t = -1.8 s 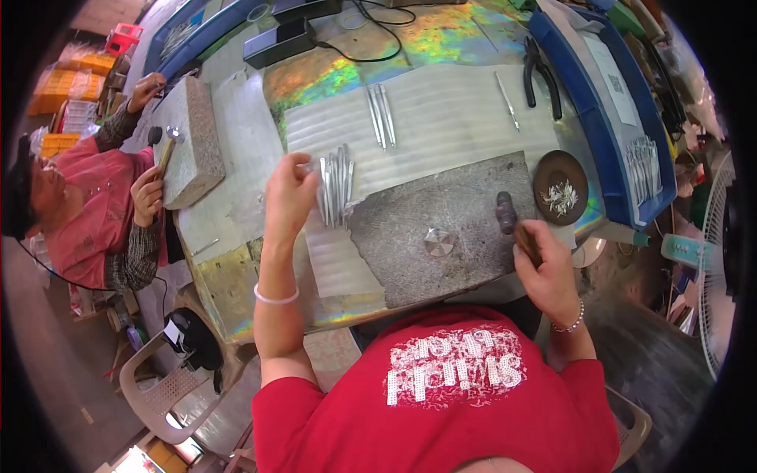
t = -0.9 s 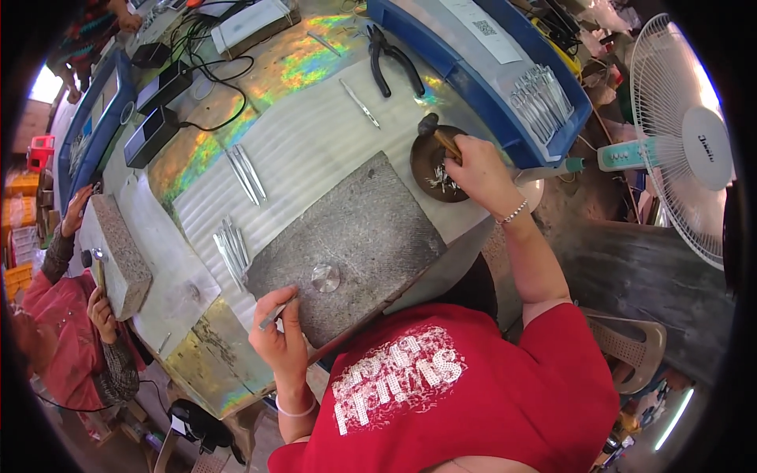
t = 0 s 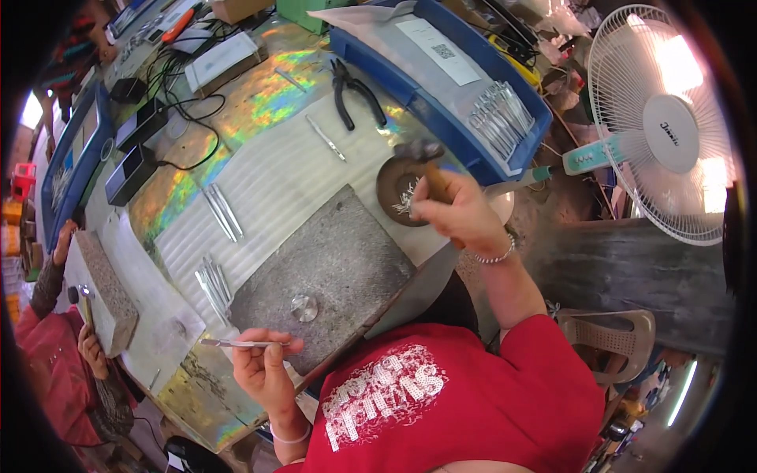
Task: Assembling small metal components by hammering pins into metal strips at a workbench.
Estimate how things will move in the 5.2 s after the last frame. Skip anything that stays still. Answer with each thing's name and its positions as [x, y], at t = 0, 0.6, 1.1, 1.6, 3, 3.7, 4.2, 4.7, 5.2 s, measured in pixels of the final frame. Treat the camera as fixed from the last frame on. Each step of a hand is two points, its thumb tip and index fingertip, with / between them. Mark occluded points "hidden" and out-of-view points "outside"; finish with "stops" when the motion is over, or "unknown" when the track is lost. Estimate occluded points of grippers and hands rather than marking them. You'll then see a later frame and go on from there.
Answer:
ball-peen hammer with wooden handle: [433, 177] [351, 287] [348, 285] [359, 284] [372, 268] [369, 269] [329, 361] [324, 343] [340, 366]
slim silver metal strip: [246, 344] [291, 319] [284, 317] [301, 328] [268, 328] [286, 335] [304, 325] [323, 314] [317, 312]
tiny metal pin: hidden [340, 334] [335, 331] [356, 319] [306, 315] hidden hidden hidden hidden
left hand: [271, 342]/[259, 332] [305, 328]/[315, 317] [300, 326]/[307, 315] [325, 328]/[319, 320] [295, 319]/[300, 316] [301, 319]/[302, 313] [324, 326]/[319, 313] [316, 317]/[312, 309] [316, 316]/[315, 312]
right hand: [418, 209]/[422, 206] [352, 333]/[345, 320] [344, 331]/[343, 323] [363, 322]/[358, 309] [364, 294]/[357, 279] [362, 295]/[356, 278] [336, 363]/[314, 347] [374, 343]/[334, 320] [397, 355]/[342, 338]

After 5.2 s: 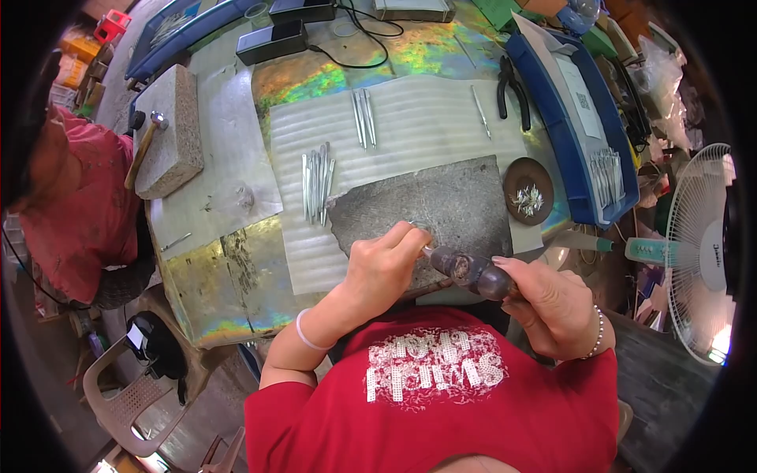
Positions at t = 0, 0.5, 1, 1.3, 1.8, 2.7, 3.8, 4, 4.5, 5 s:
ball-peen hammer with wooden handle: [491, 281] [490, 279] [538, 280] [489, 220] [462, 213] stops
slim silver metal strip: [423, 246] [422, 248] [426, 248] [367, 219] [378, 208] [417, 230] [452, 263] [452, 269] [445, 281] [452, 280]
slim silver metal strip: [480, 111] [480, 111] [480, 111] [480, 111] [480, 111] [491, 228] [464, 255] [466, 260] [454, 272] [460, 271]
left hand: [417, 249]/[425, 243] [416, 250]/[423, 243] [417, 246]/[420, 240] [380, 224]/[399, 232] [394, 219]/[395, 198] [414, 249]/[425, 230] [439, 277]/[445, 262] [442, 282]/[446, 265] [451, 275]/[440, 273] [469, 269]/[454, 263]
right hand: [504, 306]/[500, 258] [509, 307]/[504, 260] [527, 309]/[531, 256] [498, 250]/[496, 213] [491, 213]/[488, 185] [487, 228]/[485, 217] [453, 268]/[454, 247] [453, 273]/[456, 250] [455, 233]/[460, 244] [464, 220]/[468, 235]

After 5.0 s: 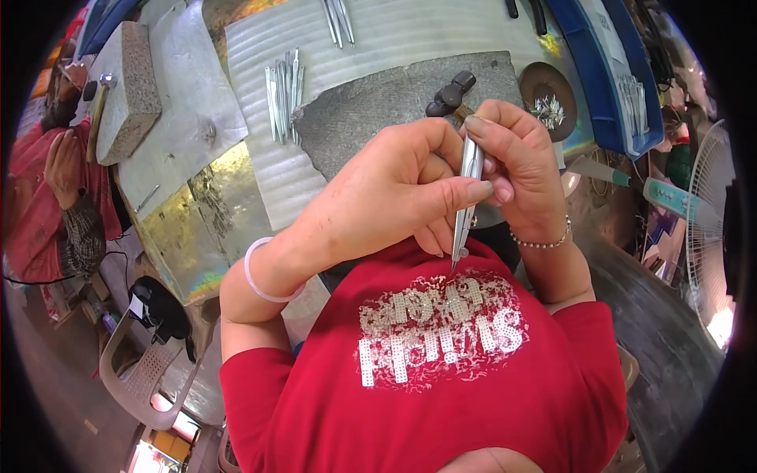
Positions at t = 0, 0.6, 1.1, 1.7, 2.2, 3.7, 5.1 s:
slim silver metal strip: [462, 201] [474, 201] [472, 179] [491, 169] [504, 190] [437, 114] [461, 199]
slim silver metal strip: [473, 189] [486, 186] [484, 165] [505, 157] [527, 170] [501, 23] [501, 23]
left hand: [487, 186]/[465, 178] [501, 201]/[475, 184] [501, 166]/[475, 160] [516, 167]/[483, 147] [531, 173]/[501, 167] [403, 104]/[393, 104] [462, 208]/[469, 200]
right hand: [476, 119]/[483, 141] [497, 129]/[496, 147] [492, 108]/[499, 133] [525, 105]/[520, 118] [549, 130]/[542, 138] [511, 91]/[500, 48] [459, 167]/[460, 171]

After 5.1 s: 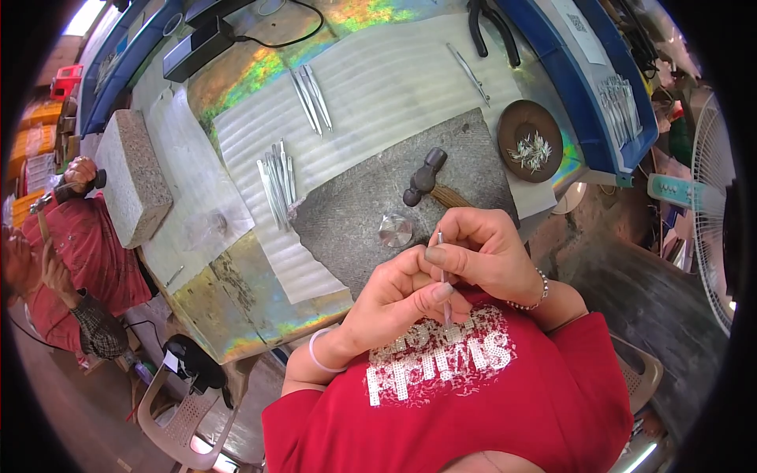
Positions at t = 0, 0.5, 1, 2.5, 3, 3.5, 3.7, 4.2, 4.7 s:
slim silver metal strip: [444, 277] [441, 280] [441, 280] [291, 117] [300, 102] stops
left hand: [443, 287]/[452, 274] [437, 287]/[450, 272] [440, 295]/[446, 273] [275, 81]/[280, 88] [297, 83]/[278, 73] [306, 91]/[296, 79] [278, 106]/[267, 92] [322, 142]/[304, 115] [318, 143]/[299, 121]
right hand: [436, 255]/[438, 255] [429, 257]/[436, 258] [431, 261]/[430, 260] [421, 271]/[417, 254] [418, 274]/[416, 264] stops

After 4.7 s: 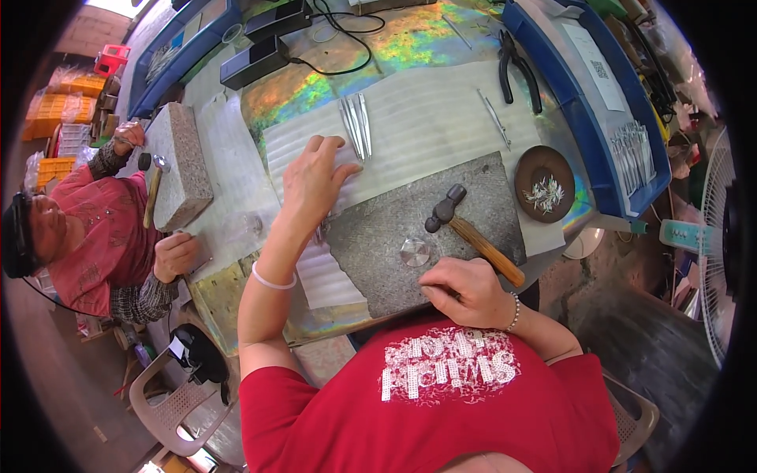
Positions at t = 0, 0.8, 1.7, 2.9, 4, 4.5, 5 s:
ball-peen hammer with wooden handle: [468, 233] [468, 233] [469, 231] [477, 233] [561, 231] [554, 172] [540, 160]
slim silver metal strip: hidden hidden hidden hidden [298, 208] [320, 258] [360, 274]
left hand: [356, 168]/[342, 146] [359, 163]/[342, 149] [299, 196]/[293, 179] [298, 208]/[293, 195] [291, 213]/[286, 188] [337, 265]/[304, 240] [374, 268]/[378, 256]

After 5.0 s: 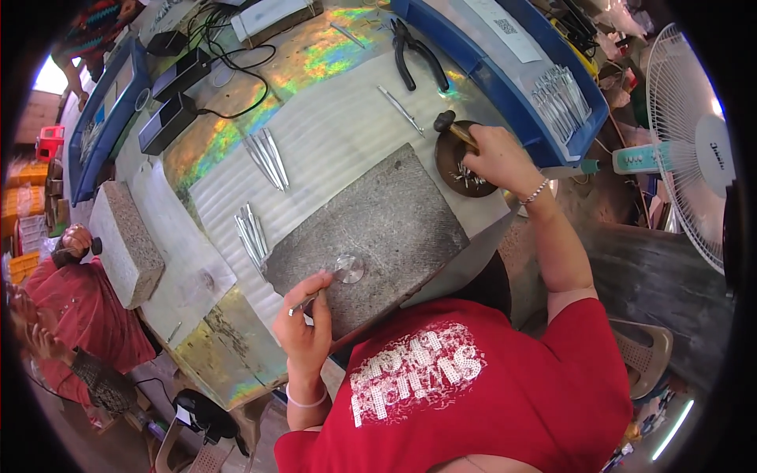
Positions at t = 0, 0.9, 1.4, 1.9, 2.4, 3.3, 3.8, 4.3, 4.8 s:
ball-peen hammer with wooden handle: [462, 136] [416, 242] [411, 257] [396, 257] [395, 240] [396, 247] [344, 332] [414, 318] [408, 326]
slim silver metal strip: [307, 303] [327, 280] [330, 283] [293, 299] [300, 292] [330, 304] [346, 293] [363, 282] [362, 280]
tiny metal pin: hidden [383, 285] [374, 286] [342, 293] [342, 281] hidden hidden hidden hidden
left hand: [319, 293]/[319, 282] [332, 288]/[349, 277] [333, 286]/[346, 279] [306, 299]/[314, 290] [332, 282]/[335, 280] [344, 284]/[344, 278] [367, 298]/[359, 285] [350, 283]/[353, 278] [351, 285]/[354, 279]
right hand: [472, 152]/[480, 146] [390, 284]/[388, 277] [375, 288]/[379, 275] [376, 289]/[374, 246] [389, 266]/[382, 239] [394, 271]/[382, 239] [355, 329]/[337, 323] [451, 334]/[397, 321] [448, 335]/[395, 320]

